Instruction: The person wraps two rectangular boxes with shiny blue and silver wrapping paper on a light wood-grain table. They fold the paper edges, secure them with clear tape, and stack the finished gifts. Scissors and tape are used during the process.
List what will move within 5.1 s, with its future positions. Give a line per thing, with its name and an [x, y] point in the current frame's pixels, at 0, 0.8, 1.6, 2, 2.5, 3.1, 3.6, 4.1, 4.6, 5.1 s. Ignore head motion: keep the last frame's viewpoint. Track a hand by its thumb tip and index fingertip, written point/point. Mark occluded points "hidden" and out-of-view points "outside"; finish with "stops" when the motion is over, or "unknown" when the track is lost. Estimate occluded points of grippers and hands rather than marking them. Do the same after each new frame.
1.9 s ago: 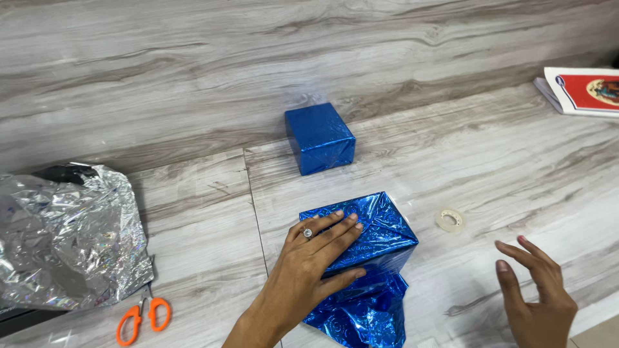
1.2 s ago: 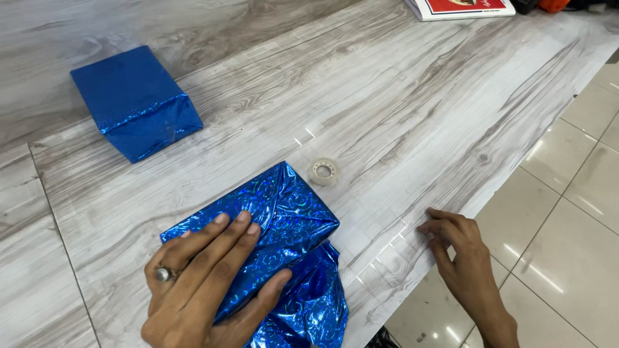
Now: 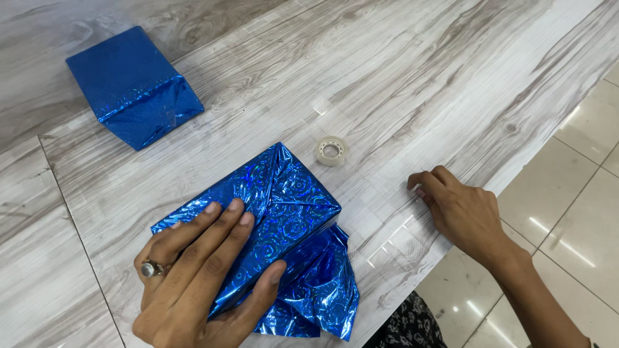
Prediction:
box partly wrapped in shiny blue paper: [261, 232] [277, 229] [273, 229] [271, 230] [263, 245] [262, 257] [258, 262] [245, 266] [248, 258] [255, 260]
small strip of clear tape: [407, 194] [407, 194] [407, 194] [411, 191] [417, 192] [419, 199] [320, 229] [261, 213] [257, 204] [265, 207]
left hand: [281, 258]/[245, 215] [282, 265]/[252, 221] [279, 268]/[250, 218] [284, 259]/[248, 220] [282, 263]/[246, 227] [285, 266]/[247, 232] [287, 277]/[247, 235] [289, 277]/[243, 237] [289, 264]/[243, 234] [289, 267]/[241, 239]
right hand: [424, 192]/[419, 186] [427, 186]/[419, 186] [433, 193]/[418, 189] [419, 189]/[424, 195] [423, 194]/[426, 200] [421, 200]/[421, 200] [326, 246]/[332, 229] [258, 225]/[273, 212] [257, 218]/[261, 173] [259, 228]/[252, 131]

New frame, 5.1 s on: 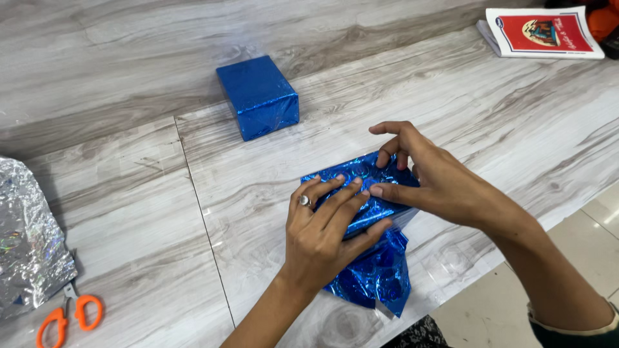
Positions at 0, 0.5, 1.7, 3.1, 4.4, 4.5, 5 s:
box partly wrapped in shiny blue paper: [364, 215] [367, 217] [285, 230] [279, 215] [280, 206] [278, 207] [275, 204]
left hand: [387, 224]/[363, 195] [368, 254]/[299, 192] [289, 309]/[231, 250] [264, 252]/[250, 226] [253, 248]/[238, 239] [257, 247]/[237, 236] [235, 232]/[230, 225]
right hand: [368, 195]/[371, 134] [422, 225]/[437, 138] [327, 316]/[328, 244] [293, 246]/[265, 227] [297, 244]/[275, 214] [296, 244]/[275, 213] [289, 255]/[276, 230]

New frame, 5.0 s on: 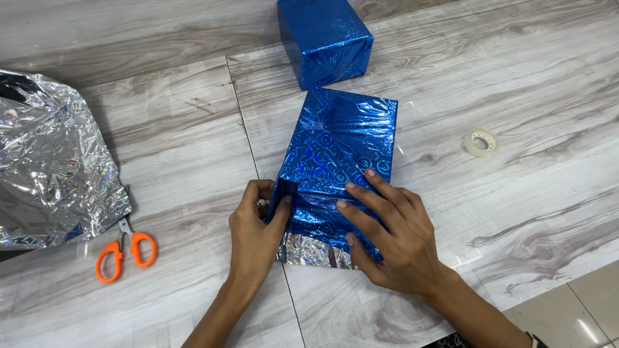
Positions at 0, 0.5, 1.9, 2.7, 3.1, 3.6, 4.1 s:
box partly wrapped in shiny blue paper: [339, 174] [339, 184] [362, 173] [331, 167] [302, 173] [318, 198] [317, 203]
left hand: [289, 199]/[283, 191] [280, 200]/[264, 175] [281, 196]/[241, 175] [332, 200]/[263, 180] [308, 225]/[223, 173] [312, 242]/[201, 222] [326, 242]/[324, 244]
right hand: [352, 235]/[344, 205] [322, 195]/[319, 149] [307, 142]/[340, 123] [411, 120]/[388, 136] [377, 192]/[374, 148] [398, 180]/[415, 124] [394, 160]/[354, 126]

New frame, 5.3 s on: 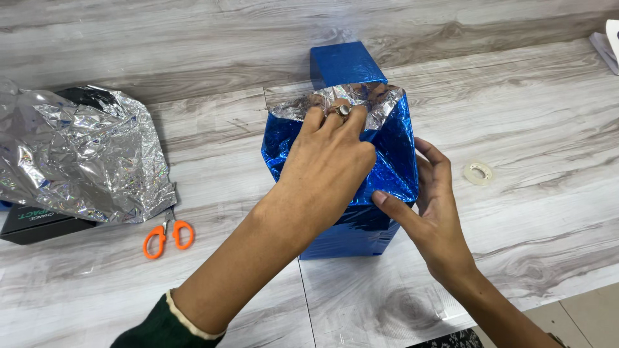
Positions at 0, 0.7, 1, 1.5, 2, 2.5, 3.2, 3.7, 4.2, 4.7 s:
box partly wrapped in shiny blue paper: [346, 189] [341, 191] [341, 189] [332, 191] [326, 183] [329, 179] [328, 196] [334, 195] [335, 195] [334, 185]
left hand: [345, 175]/[345, 172] [348, 171]/[348, 170] [343, 143]/[355, 101] [253, 49]/[266, 44] [363, 195]/[357, 170] [349, 204]/[344, 186] [326, 207]/[336, 181] [348, 207]/[342, 184] [348, 209]/[345, 184] [354, 181]/[342, 158]
right hand: [384, 193]/[414, 145] [372, 206]/[374, 163] [371, 207]/[363, 169] [367, 205]/[350, 167] [366, 202]/[357, 172] [379, 208]/[373, 171] [351, 204]/[342, 164] [359, 172]/[349, 167] [357, 180]/[351, 161] [348, 148]/[343, 124]

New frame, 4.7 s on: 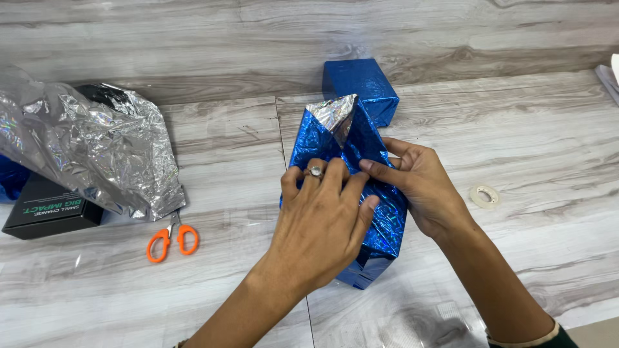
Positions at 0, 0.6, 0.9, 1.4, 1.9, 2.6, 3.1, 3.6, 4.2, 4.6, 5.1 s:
box partly wrapped in shiny blue paper: [350, 203] [345, 211] [341, 213] [324, 233] [324, 228] [320, 229] [316, 229] [324, 231] stops
left hand: [373, 201]/[360, 177] [352, 195]/[340, 165] [342, 198]/[323, 160] [308, 172]/[298, 127] [308, 187]/[284, 126] [302, 172]/[234, 118] [253, 122]/[208, 83] [304, 156]/[283, 103] [314, 185]/[262, 136] [245, 173]/[235, 138] [266, 122]/[244, 84]
right hand: [366, 167]/[361, 142] [366, 173]/[367, 140] [353, 205]/[365, 156] [332, 256]/[368, 168] [333, 254]/[371, 167] [325, 253]/[316, 209] [324, 253]/[317, 204] [327, 252]/[334, 194] [327, 255]/[321, 208] stops

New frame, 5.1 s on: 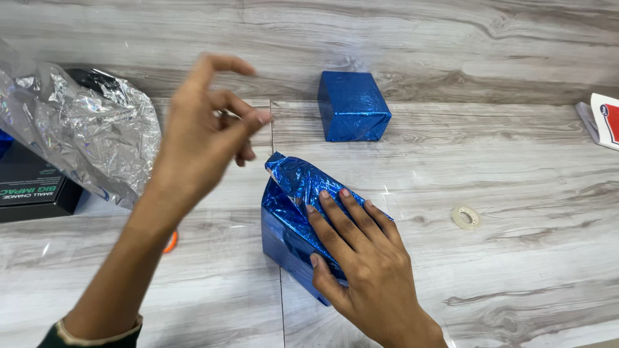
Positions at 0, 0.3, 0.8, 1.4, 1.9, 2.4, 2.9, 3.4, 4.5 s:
box partly wrapped in shiny blue paper: [314, 232] [319, 233] [314, 236] [315, 237] [315, 238] [329, 227] [326, 225] [324, 222] [324, 220]
left hand: [265, 119]/[247, 79] [291, 198]/[310, 149] [284, 159]/[279, 108] [300, 160]/[294, 102] [292, 178]/[254, 105] [317, 190]/[281, 137] [309, 179]/[275, 135] [294, 160]/[261, 112] [302, 162]/[273, 116]
right hand: [316, 255]/[313, 208] [319, 255]/[316, 209] [321, 257]/[314, 213] [323, 257]/[315, 214] [320, 261]/[320, 207] [378, 160]/[396, 128] [352, 238]/[340, 212] [354, 254]/[331, 205] [305, 234]/[305, 179]

